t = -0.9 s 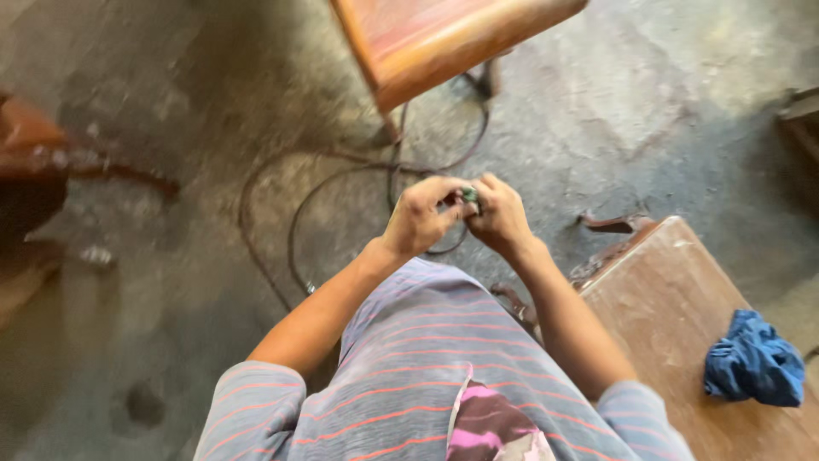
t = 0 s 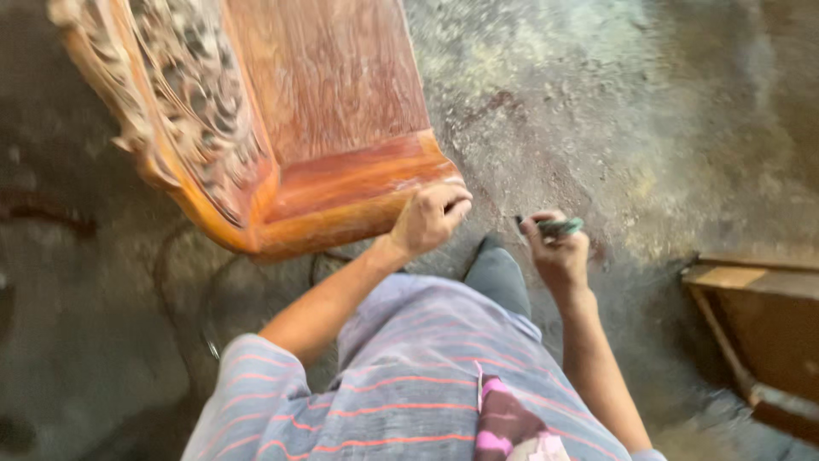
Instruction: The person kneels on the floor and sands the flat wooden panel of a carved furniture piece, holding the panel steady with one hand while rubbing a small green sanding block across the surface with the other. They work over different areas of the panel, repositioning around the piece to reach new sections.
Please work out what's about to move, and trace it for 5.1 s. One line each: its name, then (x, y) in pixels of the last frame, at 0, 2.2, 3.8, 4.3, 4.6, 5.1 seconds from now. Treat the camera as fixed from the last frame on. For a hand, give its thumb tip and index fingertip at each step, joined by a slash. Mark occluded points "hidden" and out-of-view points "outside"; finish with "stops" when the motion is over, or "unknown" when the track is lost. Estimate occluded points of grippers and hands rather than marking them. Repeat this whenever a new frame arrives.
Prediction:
green-handled scraper: (550, 227) (438, 121) hidden hidden (427, 6) (414, 61)
left hand: (466, 204)/(466, 201) (387, 195)/(383, 204) unknown
right hand: (523, 226)/(528, 224) (429, 123)/(425, 127) unknown

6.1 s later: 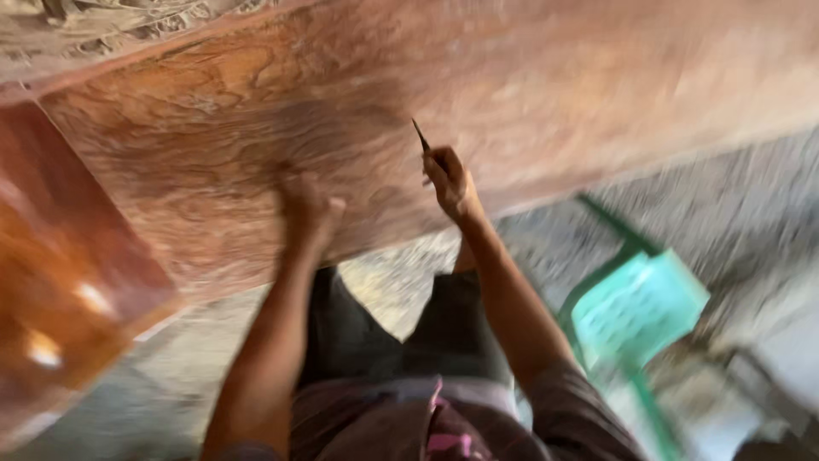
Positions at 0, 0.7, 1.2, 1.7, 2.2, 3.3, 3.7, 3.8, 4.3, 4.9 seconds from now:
green-handled scraper: (426, 145) (489, 120) (480, 47) outside outside hidden hidden hidden outside outside
left hand: (333, 195)/(301, 158) (438, 140)/(370, 146) (426, 88)/(389, 120) (414, 87)/(379, 129) (413, 87)/(381, 128) (406, 85)/(374, 127) (406, 86)/(373, 127) (406, 85)/(372, 127) stops
right hand: (422, 156)/(421, 149) (519, 116)/(489, 103) outside outside outside outside outside outside outside outside

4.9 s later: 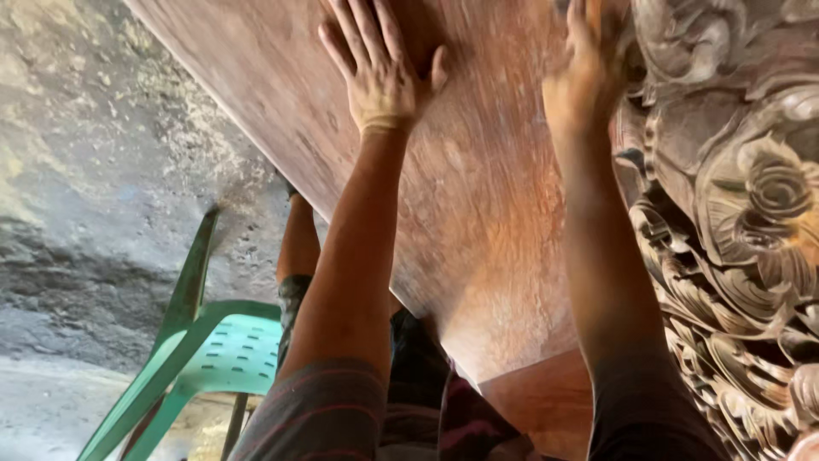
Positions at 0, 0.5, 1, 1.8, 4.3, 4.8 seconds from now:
green-handled scraper: (569, 10) hidden hidden outside hidden (532, 323)
left hand: (442, 45)/outside (442, 48)/outside (442, 44)/outside (444, 44)/outside (431, 48)/outside (425, 68)/outside
right hand: (576, 37)/(578, 5) (574, 30)/(575, 3) (572, 58)/(574, 14) (576, 26)/outside unknown

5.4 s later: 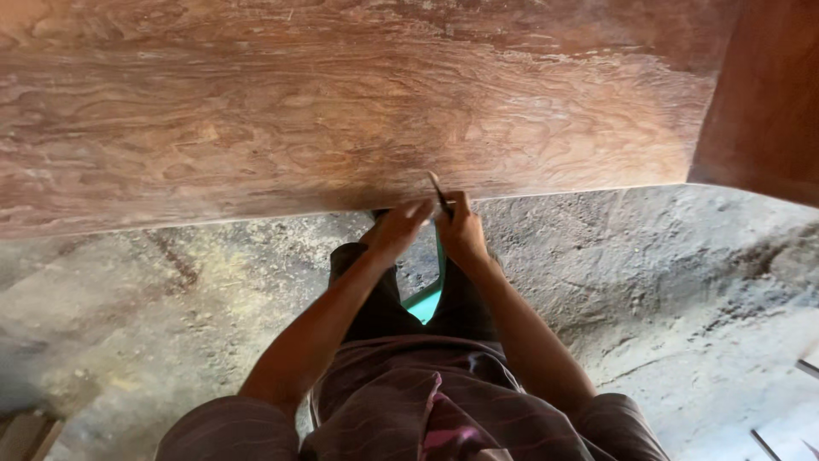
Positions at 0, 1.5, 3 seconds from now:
green-handled scraper: (442, 199) (526, 54) (695, 54)
left hand: (429, 194)/(431, 198) (420, 103)/(359, 35) (427, 111)/(358, 36)
right hand: (443, 210)/(448, 196) (522, 34)/(528, 20) (659, 35)/(667, 33)

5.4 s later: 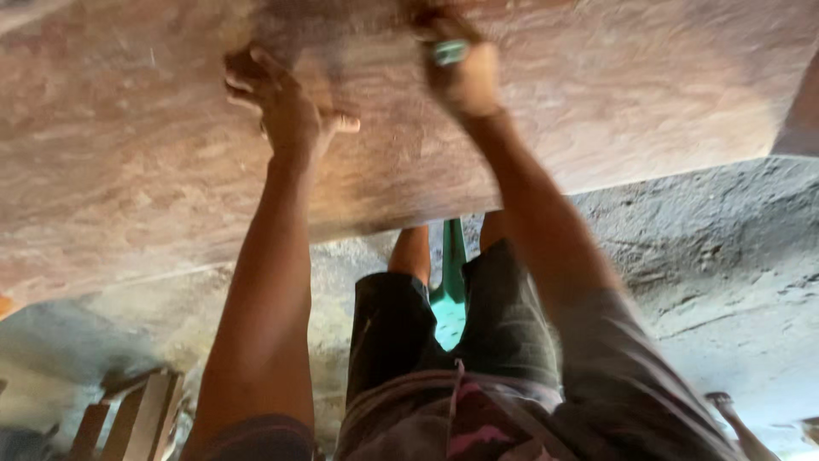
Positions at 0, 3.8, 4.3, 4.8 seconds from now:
green-handled scraper: (448, 51) hidden (601, 51) outside
left hand: (368, 119)/(242, 24) (356, 115)/(225, 48) (364, 128)/(248, 53) (328, 118)/(285, 119)

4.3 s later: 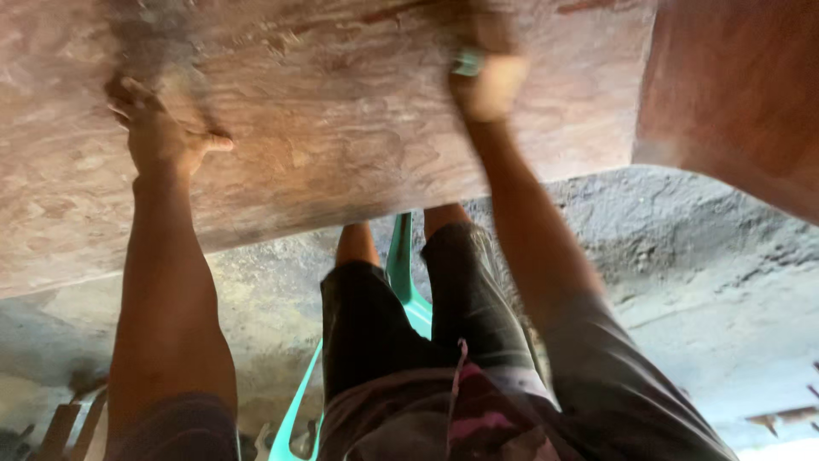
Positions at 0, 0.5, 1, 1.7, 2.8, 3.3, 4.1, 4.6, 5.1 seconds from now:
green-handled scraper: (467, 61) outside outside outside outside outside outside outside hidden
left hand: (244, 136)/(117, 65) (200, 127)/(164, 127) (231, 126)/(186, 143) (253, 118)/(218, 137) (237, 122)/(178, 152) (239, 119)/(183, 146) (265, 114)/(225, 134) (246, 118)/(198, 142) (272, 120)/(237, 138)
right hand: (482, 29)/(482, 7) outside outside outside outside outside outside outside (329, 30)/(333, 16)

